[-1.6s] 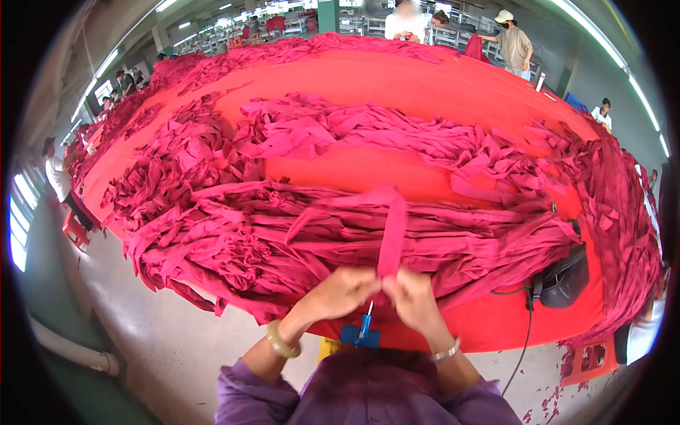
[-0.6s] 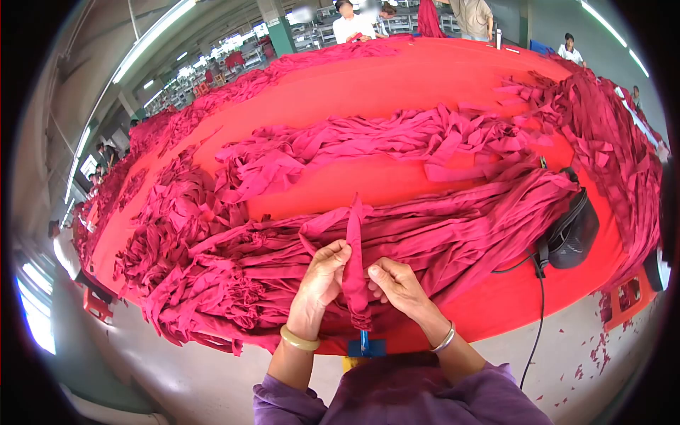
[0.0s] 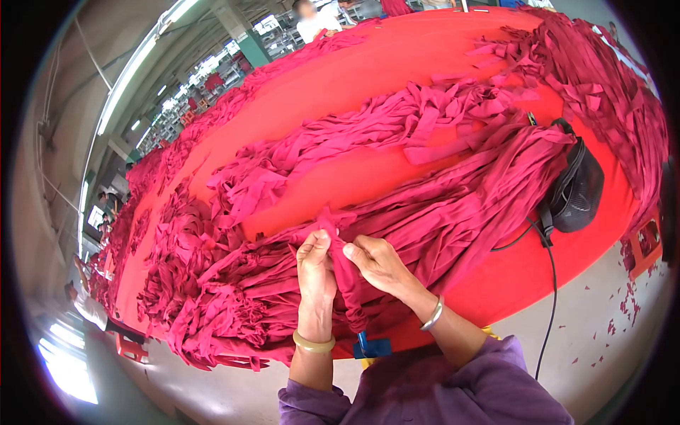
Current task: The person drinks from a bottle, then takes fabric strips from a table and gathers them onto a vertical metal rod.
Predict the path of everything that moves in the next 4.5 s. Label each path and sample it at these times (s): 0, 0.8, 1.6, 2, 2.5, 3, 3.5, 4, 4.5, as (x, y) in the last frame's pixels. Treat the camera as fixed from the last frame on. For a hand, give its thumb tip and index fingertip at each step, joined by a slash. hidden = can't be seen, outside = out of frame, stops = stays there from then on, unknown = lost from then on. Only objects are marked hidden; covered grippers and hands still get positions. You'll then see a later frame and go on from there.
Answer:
magenta fabric strip: (343, 266) (337, 253) (339, 266) (339, 262) (344, 267) (341, 268) (343, 271) (342, 274) (343, 268)
left hand: (325, 233)/(327, 233) (329, 238)/(328, 237) (322, 232)/(339, 236) (321, 231)/(325, 240) (329, 231)/(340, 234) (321, 210)/(321, 213) (316, 224)/(323, 221) (317, 218)/(316, 241) (320, 215)/(318, 206)
right hand: (347, 248)/(355, 261) (327, 220)/(323, 203) (353, 224)/(344, 235) (334, 214)/(330, 198) (347, 224)/(343, 227) (332, 227)/(331, 217) (335, 236)/(336, 231) (339, 233)/(343, 245) (329, 198)/(335, 211)

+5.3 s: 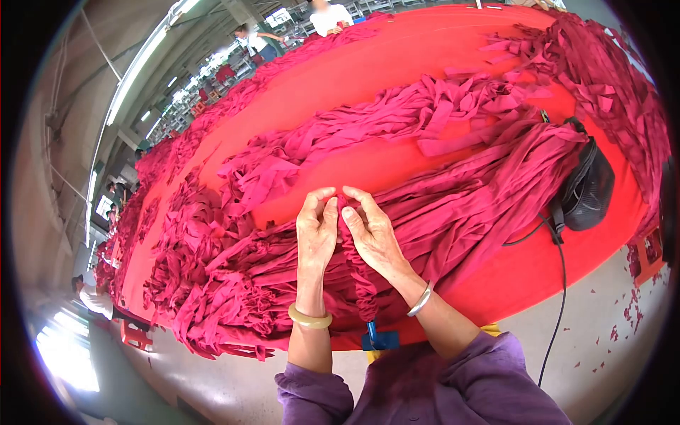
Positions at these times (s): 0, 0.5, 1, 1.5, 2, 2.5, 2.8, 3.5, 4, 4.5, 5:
magenta fabric strip: (356, 266) (358, 269) (357, 265) (356, 253) (349, 247) stops
left hand: (332, 200)/(335, 195) (349, 277)/(349, 278) (341, 218)/(349, 223) (345, 222)/(349, 234) (323, 190)/(327, 192) (329, 206)/(331, 202) (331, 207)/(331, 206) (322, 204)/(324, 206) (324, 199)/(320, 200) (338, 214)/(334, 213) (338, 215)/(336, 201)
right hand: (349, 209)/(348, 198) (367, 274)/(370, 271) (349, 234)/(354, 238) (360, 240)/(365, 252) (345, 216)/(349, 220) (353, 218)/(351, 226) (355, 212)/(354, 217) (346, 208)/(346, 214) (350, 205)/(346, 213) (359, 229)/(359, 234) (348, 217)/(350, 222)

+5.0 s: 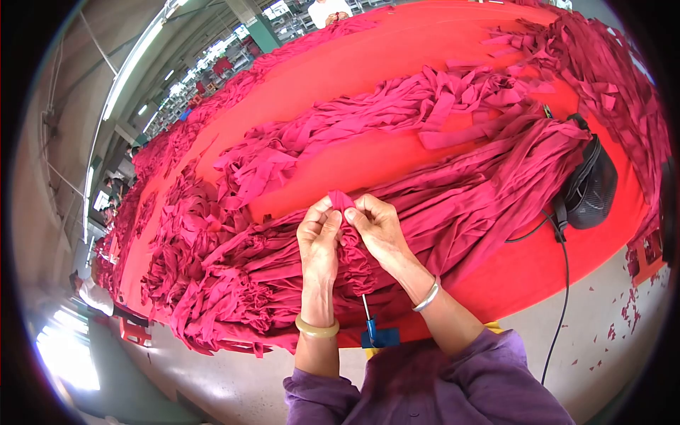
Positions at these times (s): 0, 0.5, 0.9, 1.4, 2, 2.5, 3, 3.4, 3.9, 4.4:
magenta fabric strip: (350, 245) (353, 247) (356, 248) (355, 247) (355, 247) (354, 246) (350, 244) (351, 247) (356, 251) (293, 135)
left hand: (337, 210)/(336, 195) (342, 216)/(342, 200) (344, 223)/(345, 224) (340, 194)/(344, 195) (334, 196)/(338, 192) (334, 191)/(342, 190) (311, 184)/(320, 181) (333, 196)/(339, 196) (347, 210)/(352, 227) (239, 89)/(250, 96)
right hand: (348, 211)/(350, 217) (358, 220)/(354, 228) (345, 199)/(348, 207) (353, 207)/(357, 219) (349, 212)/(361, 220) (352, 218)/(356, 225) (343, 213)/(346, 217) (352, 225)/(360, 233) (362, 237)/(365, 244) (295, 141)/(300, 137)

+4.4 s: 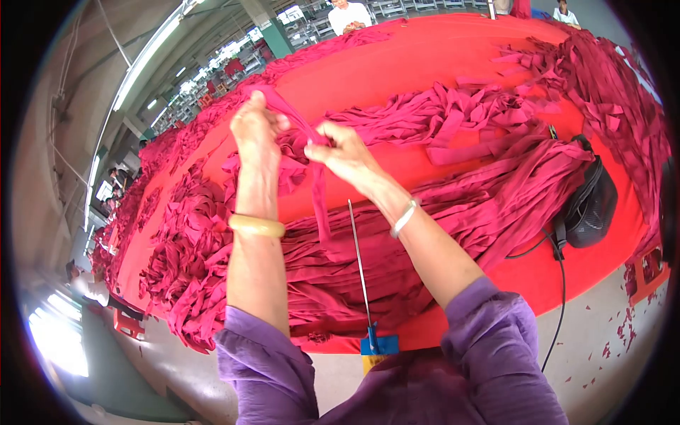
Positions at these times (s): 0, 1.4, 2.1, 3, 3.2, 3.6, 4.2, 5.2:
magenta fabric strip: (309, 143) (289, 228) (237, 246) hidden hidden hidden hidden hidden
magenta fabric strip: (460, 154) (460, 154) (460, 154) (460, 154) (466, 149) (398, 148) (453, 105) (395, 120)
left hand: (259, 95)/(270, 102) (276, 236)/(272, 234) (189, 257)/(183, 264) (179, 277)/(166, 268) (185, 259)/(175, 247) (308, 191)/(305, 163) (312, 202)/(311, 190) (319, 164)/(315, 135)
right hand: (310, 150)/(315, 147) (296, 235)/(289, 231) (303, 236)/(294, 237) (362, 171)/(366, 164) (424, 153)/(436, 143) (334, 177)/(342, 170) (426, 88)/(429, 86) (330, 140)/(330, 137)

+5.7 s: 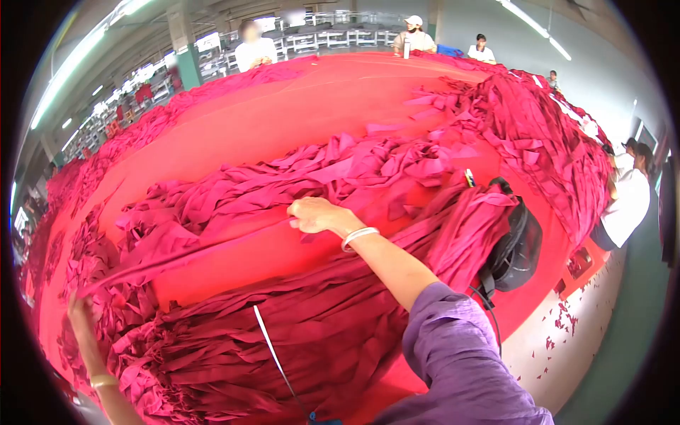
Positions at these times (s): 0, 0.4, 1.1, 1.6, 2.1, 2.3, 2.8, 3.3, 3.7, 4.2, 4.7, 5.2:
magenta fabric strip: (223, 239) (238, 260) (283, 274) (240, 266) (281, 332) (277, 332) (274, 337) (258, 335) (256, 345) (258, 352) (268, 347) (265, 354)
left hand: (80, 295)/(81, 289) (83, 348)/(80, 341) (247, 276)/(250, 271) (150, 257)/(146, 242) (255, 324)/(259, 320) (283, 327)/(283, 324) (282, 320)/(285, 311) (276, 320)/(279, 315) (255, 313)/(265, 311) (246, 313)/(253, 310) (252, 308)/(258, 322) (249, 305)/(258, 320)
right hand: (291, 227)/(294, 220) (308, 218)/(304, 213) (278, 253)/(267, 245) (276, 264)/(275, 252) (293, 305)/(300, 305) (293, 310)/(292, 305) (291, 319)/(292, 319) (291, 310)/(291, 310) (278, 301)/(282, 300) (274, 310)/(276, 311) (283, 305)/(277, 322) (260, 299)/(257, 306)

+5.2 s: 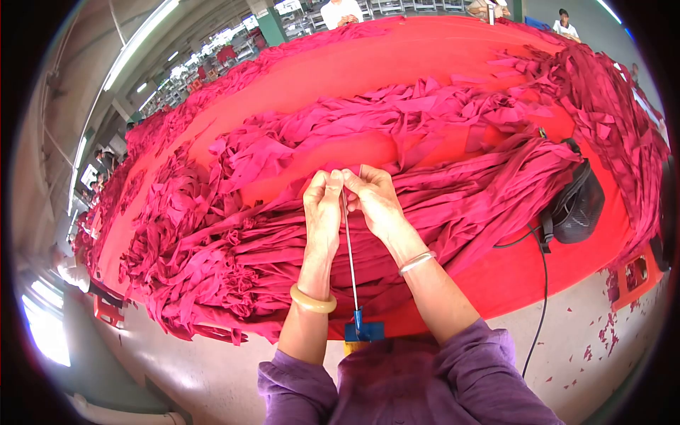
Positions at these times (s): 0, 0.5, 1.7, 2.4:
magenta fabric strip: (342, 178) (342, 180) (346, 203) (347, 213)
left hand: (334, 174)/(339, 190) (330, 172)/(335, 190) (341, 196)/(336, 211) (347, 266)/(343, 278)
right hand: (345, 173)/(341, 179) (348, 171)/(346, 186) (351, 183)/(343, 193) (362, 256)/(368, 269)

